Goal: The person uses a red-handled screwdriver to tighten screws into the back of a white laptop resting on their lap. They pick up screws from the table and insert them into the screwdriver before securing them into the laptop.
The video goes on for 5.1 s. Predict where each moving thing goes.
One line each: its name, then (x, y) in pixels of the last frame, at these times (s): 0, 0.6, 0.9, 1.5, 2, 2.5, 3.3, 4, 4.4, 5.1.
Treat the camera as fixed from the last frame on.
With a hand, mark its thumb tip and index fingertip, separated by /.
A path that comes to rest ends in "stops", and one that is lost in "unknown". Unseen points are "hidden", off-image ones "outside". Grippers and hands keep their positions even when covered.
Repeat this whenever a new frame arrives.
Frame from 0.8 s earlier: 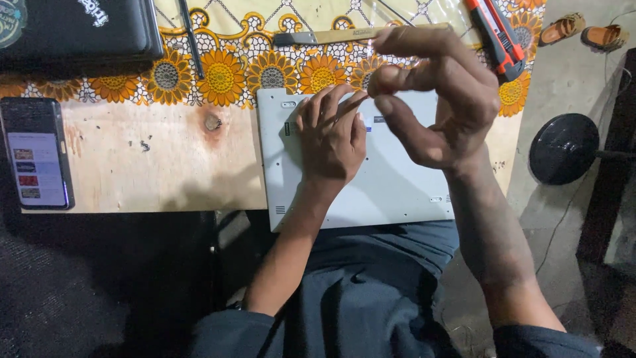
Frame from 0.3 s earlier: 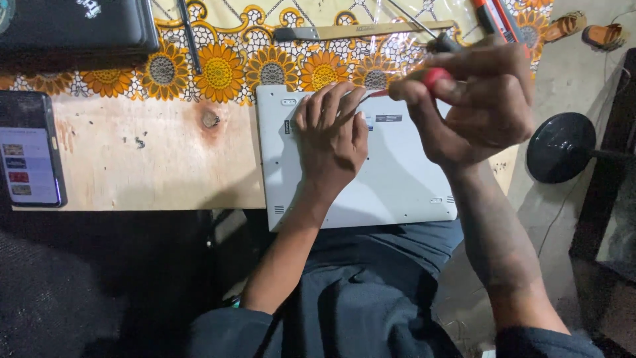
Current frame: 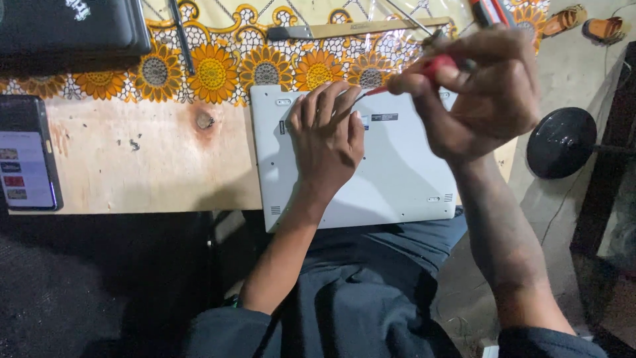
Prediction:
red-handled screwdriver: (409, 80) (389, 97) (393, 89) (415, 93) (418, 79) (425, 78) (422, 99) (441, 113) (522, 165) (546, 263)
left hand: (353, 110)/(359, 90) (353, 112)/(359, 91) (353, 111)/(359, 90) (357, 111)/(361, 90) (360, 114)/(363, 91) (361, 115)/(364, 91) (361, 117)/(364, 93) (361, 119)/(364, 93) (362, 120)/(364, 96) (366, 116)/(374, 96)
right hand: (411, 79)/(441, 77) (407, 117)/(420, 98) (397, 112)/(426, 89) (405, 91)/(446, 98) (406, 98)/(440, 91) (432, 86)/(452, 78) (424, 115)/(455, 84) (445, 127)/(502, 113) (540, 184)/(609, 187) (575, 293)/(626, 310)

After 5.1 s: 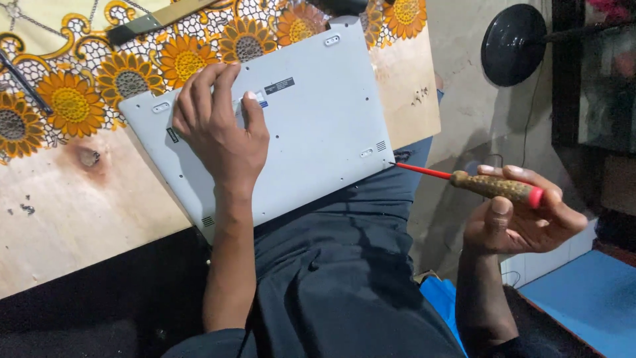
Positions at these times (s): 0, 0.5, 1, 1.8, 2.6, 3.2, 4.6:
red-handled screwdriver: (471, 182) (461, 179) (451, 180) (425, 198) (438, 191) (426, 200) (443, 189)
right hand: (503, 203)/(552, 203) (490, 197)/(536, 198) (480, 198)/(521, 203) (449, 229)/(470, 235) (467, 213)/(483, 230) (460, 248)/(477, 230) (479, 208)/(503, 223)

